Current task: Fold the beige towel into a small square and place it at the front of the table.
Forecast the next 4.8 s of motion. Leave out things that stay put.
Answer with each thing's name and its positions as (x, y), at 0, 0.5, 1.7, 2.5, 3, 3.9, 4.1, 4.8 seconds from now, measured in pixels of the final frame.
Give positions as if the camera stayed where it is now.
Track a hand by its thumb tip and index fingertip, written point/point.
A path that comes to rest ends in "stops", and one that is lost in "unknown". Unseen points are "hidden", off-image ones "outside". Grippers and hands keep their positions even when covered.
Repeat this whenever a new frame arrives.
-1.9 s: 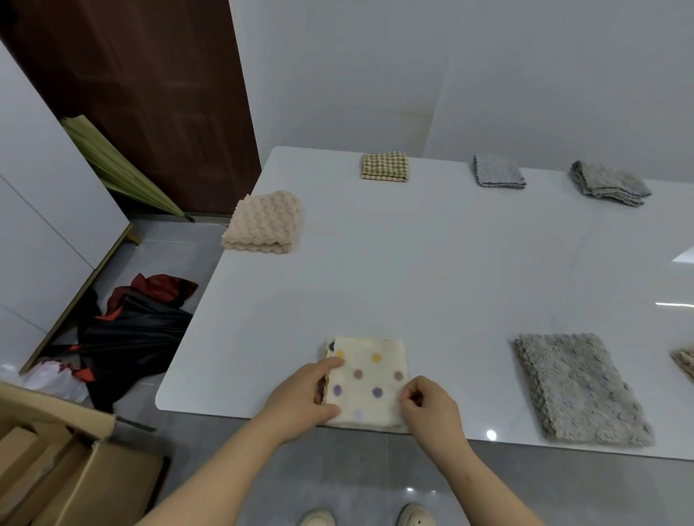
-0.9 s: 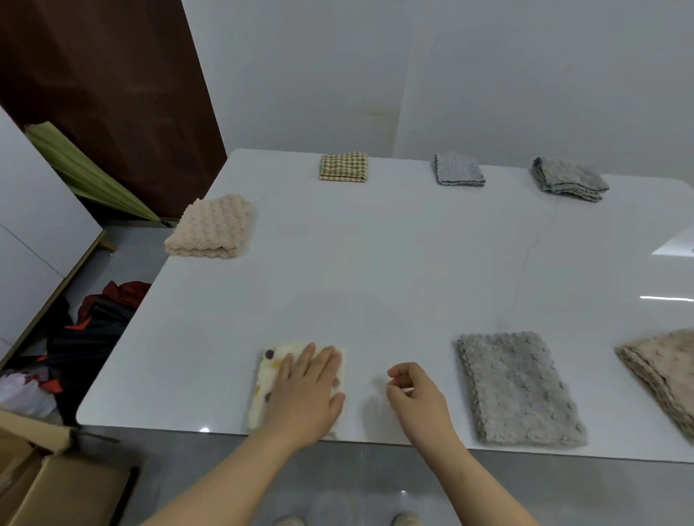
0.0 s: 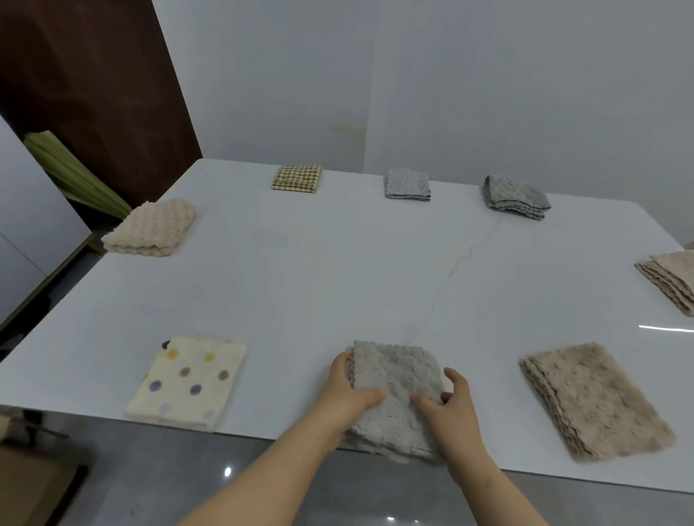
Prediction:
tan textured towel: (595, 400) (595, 400) (595, 400) (595, 400) (595, 400) (549, 399) (556, 408) (586, 422)
left hand: (387, 389)/(356, 348) (371, 405)/(377, 363) (384, 422)/(386, 366) (389, 427)/(379, 352) (446, 355)/(448, 346) (579, 407)/(555, 373) (581, 413)/(562, 381) (599, 418)/(581, 383)
right hand: (414, 392)/(440, 364) (424, 386)/(442, 352) (434, 413)/(440, 370) (426, 412)/(429, 358) (496, 369)/(486, 355) (639, 409)/(628, 385) (640, 413)/(632, 395) (663, 426)/(655, 403)

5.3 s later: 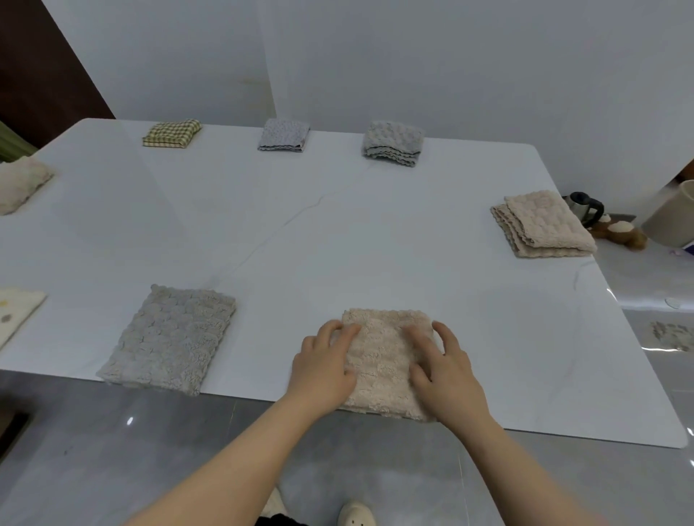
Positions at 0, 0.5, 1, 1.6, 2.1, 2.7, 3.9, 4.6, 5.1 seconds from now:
beige textured towel: (543, 224) (543, 224) (543, 224) (543, 224) (543, 224) (543, 224) (521, 237) (524, 242) (521, 248)
left hand: (348, 363)/(360, 318) (367, 364)/(378, 328) (374, 346)/(378, 304) (502, 298)/(495, 288) (547, 313)/(532, 302) (576, 264)/(557, 258) (544, 241)/(539, 250) (561, 245)/(579, 249) (564, 253)/(579, 258)
right hand: (415, 359)/(405, 320) (410, 354)/(417, 315) (414, 349)/(414, 322) (534, 309)/(514, 301) (584, 299)/(564, 298) (611, 232)/(595, 222) (551, 215)/(518, 203) (559, 223)/(526, 211) (547, 216)/(525, 215)

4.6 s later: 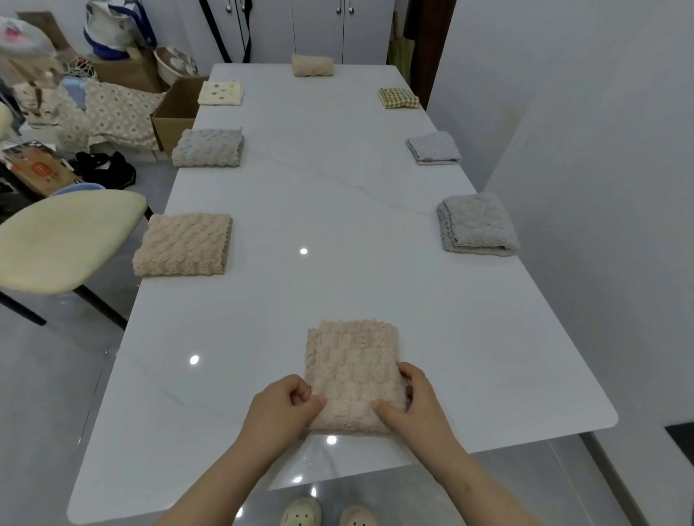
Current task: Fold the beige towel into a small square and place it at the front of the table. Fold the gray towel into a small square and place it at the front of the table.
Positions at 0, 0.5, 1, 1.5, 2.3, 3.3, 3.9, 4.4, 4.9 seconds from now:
beige textured towel: (354, 375) (353, 382) (359, 383) (358, 384) (369, 409) (370, 412) (380, 396) stops
left hand: (324, 391)/(308, 404) (317, 401)/(306, 416) (325, 389)/(319, 396) (328, 384)/(335, 357) (350, 438)/(345, 387) (360, 427)/(343, 362) (467, 352)/(466, 317) (628, 330)/(609, 304) (577, 247)/(561, 232)
right hand: (372, 400)/(390, 361) (385, 387)/(392, 369) (395, 386)/(396, 372) (392, 382)/(393, 357) (411, 409)/(411, 382) (404, 399)/(385, 361) (516, 364)/(512, 341) (680, 342)/(660, 318) (613, 249)/(595, 235)

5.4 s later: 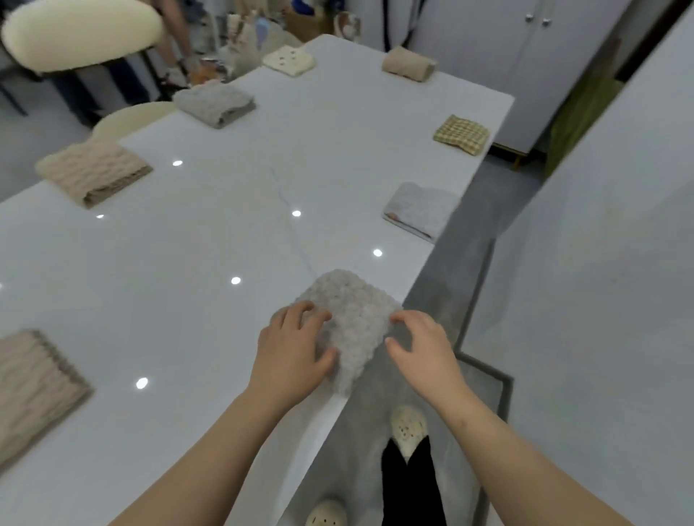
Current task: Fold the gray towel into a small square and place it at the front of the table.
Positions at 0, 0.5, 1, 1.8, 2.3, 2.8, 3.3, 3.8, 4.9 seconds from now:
left hand: (337, 345)/(331, 311) (321, 323)/(296, 311) (295, 331)/(299, 331) (329, 340)/(317, 312) (331, 343)/(307, 312) (318, 338)/(295, 319) (320, 343)/(280, 319) (319, 341)/(270, 313) (342, 252)/(337, 237)
right hand: (386, 334)/(386, 308) (360, 298)/(344, 273) (355, 286)/(359, 287) (355, 298)/(338, 267) (363, 300)/(337, 272) (359, 301)/(339, 275) (362, 301)/(339, 277) (360, 296)/(342, 277) (368, 225)/(359, 223)

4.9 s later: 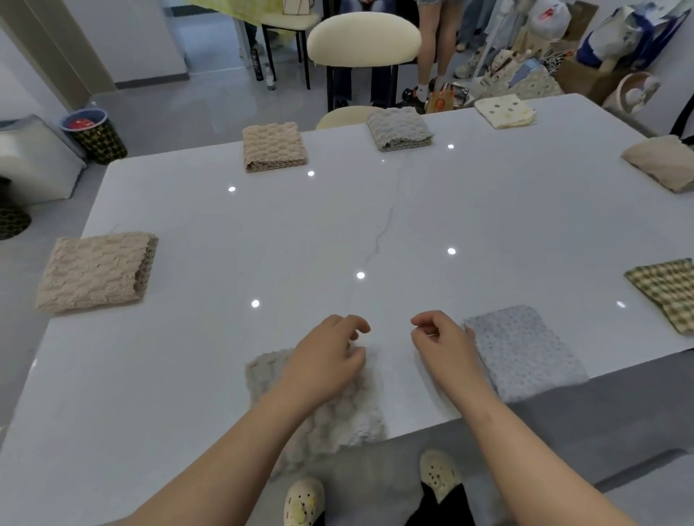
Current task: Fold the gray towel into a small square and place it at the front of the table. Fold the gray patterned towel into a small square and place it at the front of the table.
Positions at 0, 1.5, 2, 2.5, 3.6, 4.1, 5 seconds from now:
light gray patterned towel: (525, 351) (501, 311) (509, 315) (510, 302) (512, 331) (520, 344) (525, 350)
left hand: (360, 337)/(371, 317) (472, 296)/(471, 296) (484, 327)/(481, 308) (487, 322)/(497, 320) (508, 355)/(484, 313) (502, 354)/(492, 322) (478, 341)/(474, 321)
right hand: (419, 327)/(410, 318) (515, 314)/(507, 283) (545, 296)/(539, 306) (543, 294)/(542, 282) (541, 342)/(557, 329) (556, 340)/(568, 336) (551, 331)/(555, 336)

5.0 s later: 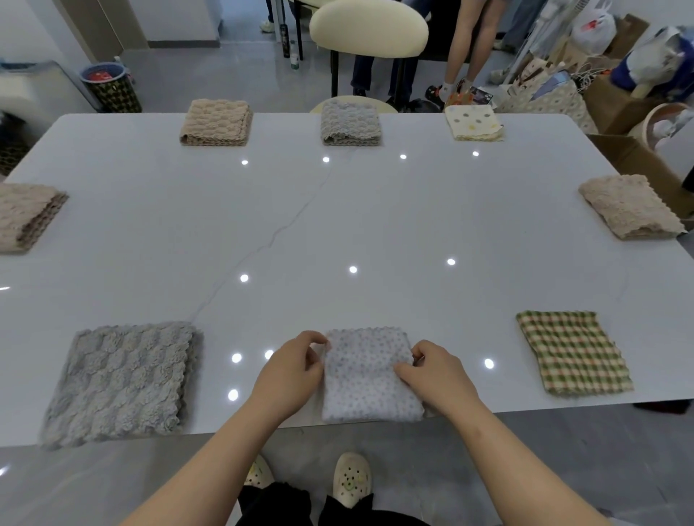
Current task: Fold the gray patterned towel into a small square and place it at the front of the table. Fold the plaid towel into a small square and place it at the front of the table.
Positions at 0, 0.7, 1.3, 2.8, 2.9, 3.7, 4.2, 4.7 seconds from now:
green plaid towel: (573, 352) (573, 352) (573, 352) (578, 358) (580, 358) (565, 326) (575, 334) (582, 351)
left hand: (318, 355)/(327, 334) (337, 336)/(339, 311) (388, 288)/(395, 279) (552, 316)/(537, 316) (552, 313)/(546, 311) (525, 288)/(535, 302) (563, 324)/(545, 309) (545, 345)/(539, 341)
right hand: (399, 360)/(405, 366) (404, 335)/(407, 343) (433, 290)/(430, 297) (557, 312)/(544, 310) (556, 312)/(541, 310) (570, 297)/(567, 296) (588, 314)/(575, 292) (596, 332)/(580, 303)

